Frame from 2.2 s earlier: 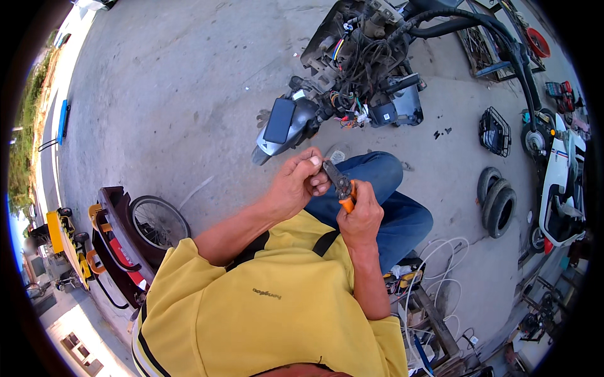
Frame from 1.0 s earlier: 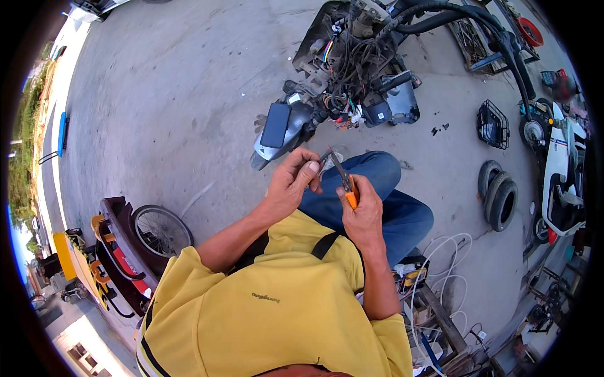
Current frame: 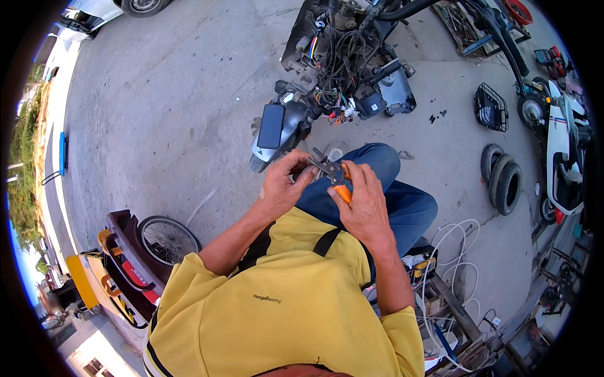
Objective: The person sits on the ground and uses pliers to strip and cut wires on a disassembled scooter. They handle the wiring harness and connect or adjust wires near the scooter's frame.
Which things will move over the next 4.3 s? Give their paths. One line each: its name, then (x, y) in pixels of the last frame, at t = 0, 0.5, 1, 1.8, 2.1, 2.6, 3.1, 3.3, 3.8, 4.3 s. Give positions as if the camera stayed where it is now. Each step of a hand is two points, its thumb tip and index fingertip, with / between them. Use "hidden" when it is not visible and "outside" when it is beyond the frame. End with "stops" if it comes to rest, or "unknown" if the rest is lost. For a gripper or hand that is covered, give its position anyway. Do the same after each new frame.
orange-handled wire stripper pliers: (337, 175) (338, 176) (336, 175) (336, 176) (335, 176) (335, 179) (334, 185) (336, 191) (335, 190) (370, 173)
thin black cable: (308, 162) (310, 165) (306, 164) (308, 166) (307, 165) (310, 172) (311, 173) (313, 174) (313, 178) (315, 171)
left hand: (313, 172)/(312, 163) (319, 169)/(316, 166) (314, 167)/(317, 166) (315, 167)/(317, 164) (315, 167)/(317, 164) (327, 179)/(320, 168) (328, 181)/(320, 180) (327, 182)/(315, 185) (328, 184)/(313, 186) (312, 177)/(311, 185)
right hand: (335, 192)/(347, 164) (341, 188)/(346, 173) (341, 189)/(346, 169) (336, 191)/(345, 167) (337, 190)/(344, 171) (337, 189)/(343, 174) (326, 197)/(335, 182) (326, 202)/(331, 188) (334, 197)/(348, 183) (347, 182)/(352, 172)

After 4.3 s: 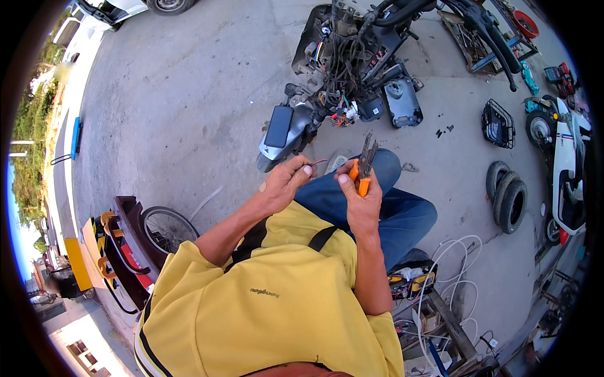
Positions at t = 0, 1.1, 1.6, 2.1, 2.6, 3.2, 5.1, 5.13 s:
orange-handled wire stripper pliers: (364, 168) (334, 163) (355, 179) (366, 171) (337, 160) (322, 188) (342, 176) (342, 177)
thin black cable: (312, 164) (296, 185) (320, 190) (331, 172) (308, 139) (298, 155) (318, 152) (318, 152)
left hand: (309, 169)/(308, 177) (303, 190)/(301, 181) (319, 185)/(320, 182) (321, 171)/(323, 173) (302, 142)/(304, 142) (296, 156)/(294, 151) (312, 143)/(317, 149) (312, 143)/(317, 149)
right hand: (341, 175)/(347, 166) (315, 180)/(318, 165) (334, 188)/(338, 182) (344, 174)/(350, 168) (327, 163)/(334, 158) (317, 196)/(326, 187) (349, 182)/(359, 173) (349, 183)/(359, 173)

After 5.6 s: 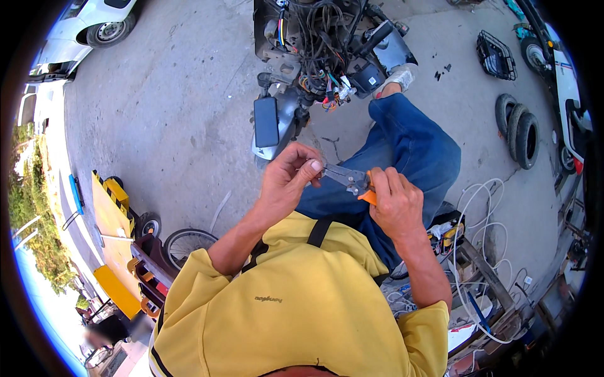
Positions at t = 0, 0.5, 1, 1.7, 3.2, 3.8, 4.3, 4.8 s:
orange-handled wire stripper pliers: (358, 184) (356, 183) (362, 181) (377, 178) (375, 179) (368, 207) (375, 221) (372, 232)
thin black cable: (325, 160) (333, 145) (321, 140) (339, 154) (368, 143) (366, 160) (365, 185) (369, 187)
left hand: (317, 162)/(317, 163) (328, 154)/(327, 152) (336, 152)/(334, 147) (350, 157)/(345, 153) (361, 131)/(362, 134) (342, 134)/(342, 144) (342, 179)/(341, 187) (349, 151)/(347, 166)
right hand: (374, 182)/(377, 176) (351, 191)/(357, 185) (350, 191)/(353, 193) (368, 184)/(372, 181) (370, 189)/(359, 196) (360, 219)/(344, 224) (362, 241)/(357, 239) (363, 247)/(352, 252)

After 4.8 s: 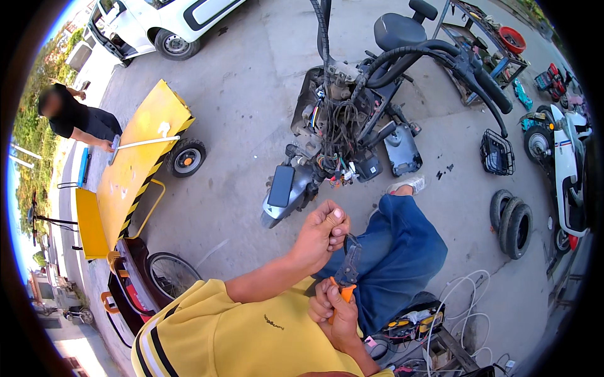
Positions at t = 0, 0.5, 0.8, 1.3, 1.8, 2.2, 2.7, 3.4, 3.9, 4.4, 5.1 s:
orange-handled wire stripper pliers: (346, 274) (333, 273) (336, 283) (370, 265) (339, 248) (339, 246) (325, 247) (323, 279) (363, 245) (368, 217) (355, 206)
thin black cable: (350, 237) (328, 230) (323, 226) (298, 211) (319, 219) (323, 222) (316, 226) (307, 239) (332, 214) (349, 186) (331, 183)
left hand: (341, 207)/(337, 218) (318, 189)/(314, 200) (308, 182)/(305, 190) (273, 182)/(273, 190) (296, 182)/(295, 195) (302, 184)/(300, 198) (307, 179)/(306, 186) (292, 173)/(290, 178) (313, 155)/(318, 155) (316, 163)/(317, 156) (318, 146)/(321, 145)
right hand: (336, 284)/(326, 289) (321, 284)/(317, 292) (326, 296)/(324, 303) (353, 272)/(354, 268) (330, 259)/(347, 243) (335, 253)/(344, 246) (323, 260)/(333, 254) (321, 293)/(332, 288) (360, 253)/(367, 253) (362, 223)/(367, 223) (347, 216)/(349, 219)

